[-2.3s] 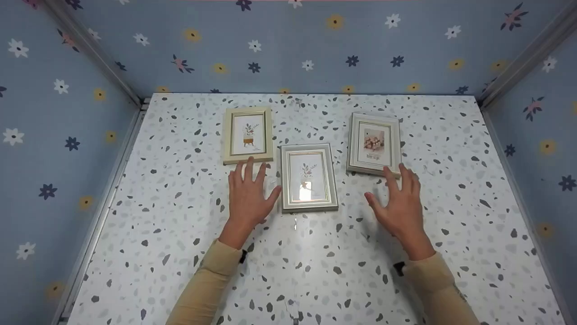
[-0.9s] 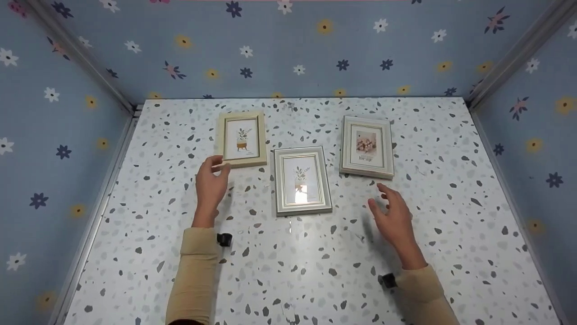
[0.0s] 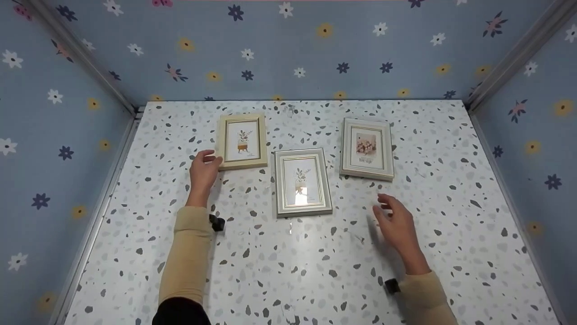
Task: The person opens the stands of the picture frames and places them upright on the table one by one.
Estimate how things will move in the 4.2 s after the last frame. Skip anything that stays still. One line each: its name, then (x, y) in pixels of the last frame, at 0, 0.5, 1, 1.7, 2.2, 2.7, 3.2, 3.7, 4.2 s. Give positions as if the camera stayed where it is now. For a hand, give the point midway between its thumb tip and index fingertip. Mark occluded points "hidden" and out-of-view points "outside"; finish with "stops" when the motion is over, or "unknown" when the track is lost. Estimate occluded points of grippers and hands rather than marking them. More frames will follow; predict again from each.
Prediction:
left hand: (211, 150) (211, 146) (215, 139) (217, 142) (217, 138) (215, 140) (210, 141) (210, 143) (221, 147)

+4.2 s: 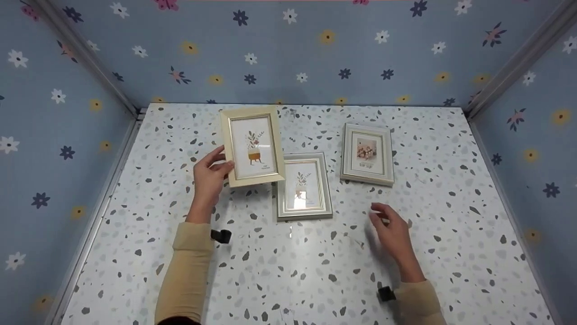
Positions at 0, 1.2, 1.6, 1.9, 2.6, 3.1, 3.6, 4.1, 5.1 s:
cream-gold picture frame with plant print: (252, 146) (298, 172) (313, 179) (322, 182) (330, 189) (331, 191) (329, 192) (326, 191) (319, 192)
left hand: (223, 149) (266, 174) (280, 179) (290, 183) (297, 186) (297, 183) (297, 179) (293, 176) (292, 176)
right hand: (364, 204) (354, 192) (349, 187) (349, 183) (354, 185) (354, 186) (353, 188) (351, 187) (342, 194)

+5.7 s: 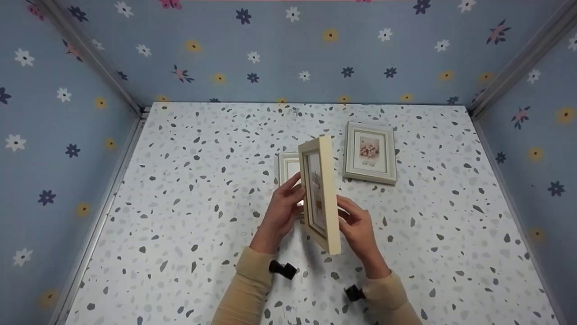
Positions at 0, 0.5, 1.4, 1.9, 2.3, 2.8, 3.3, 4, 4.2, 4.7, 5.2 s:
left hand: (299, 175) (299, 175) (300, 177) (299, 178) (297, 180) (297, 181) (296, 181) (289, 177) (287, 177) (284, 178) (281, 178)
right hand: (323, 202) (315, 207) (317, 208) (320, 207) (325, 206) (327, 204) (328, 201) (343, 196) (344, 196) (344, 195) (340, 190)

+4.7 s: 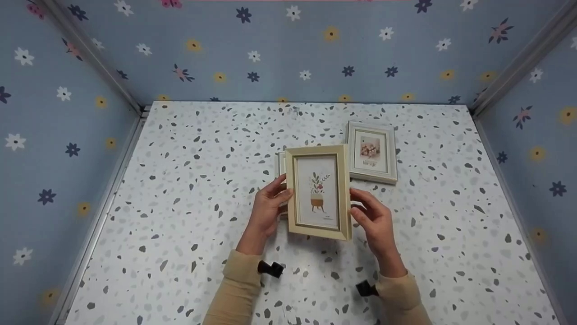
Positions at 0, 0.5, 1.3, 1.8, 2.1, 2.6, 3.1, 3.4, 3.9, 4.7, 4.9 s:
cream-gold picture frame with plant print: (317, 191) (316, 191) (300, 186) (286, 179) (273, 174) (253, 168) (243, 164) stops
left hand: (284, 178) (282, 178) (265, 175) (251, 170) (239, 165) (220, 161) (213, 157) (210, 156) (211, 159) (207, 166) (211, 169)
right hand: (344, 194) (341, 190) (323, 182) (310, 174) (297, 168) (277, 167) (268, 169) (261, 166) (259, 168) (281, 168) (293, 168)

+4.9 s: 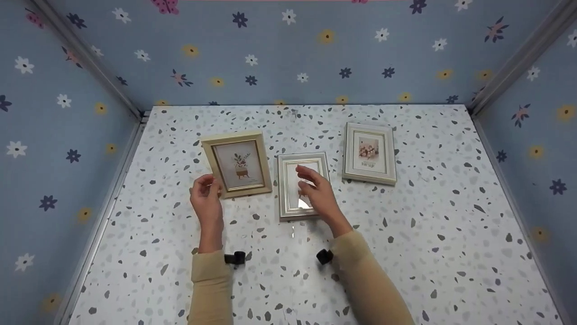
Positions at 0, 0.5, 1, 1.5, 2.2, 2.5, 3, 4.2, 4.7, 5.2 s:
silver picture frame with plant print: (305, 184) (305, 184) (305, 184) (305, 184) (293, 185) (293, 186) (291, 187) (286, 197) (289, 198) (293, 195)
left hand: (210, 173) (236, 179) (262, 184) (274, 186) (276, 186) (275, 188) (272, 189) (278, 186) (280, 185) (281, 181)
right hand: (291, 170) (314, 173) (324, 177) (322, 182) (321, 182) (323, 183) (329, 184) (334, 182) (336, 183) (339, 183)

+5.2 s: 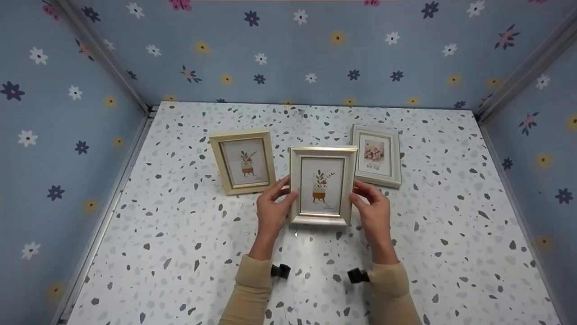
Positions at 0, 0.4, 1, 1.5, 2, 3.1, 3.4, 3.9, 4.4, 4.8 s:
silver picture frame with plant print: (321, 186) (319, 186) (317, 186) (311, 189) (308, 196) (304, 203) stops
right hand: (344, 184) (343, 185) (349, 184) (345, 183) (331, 186) (308, 201) (311, 200) (318, 198) (323, 196) (326, 196)

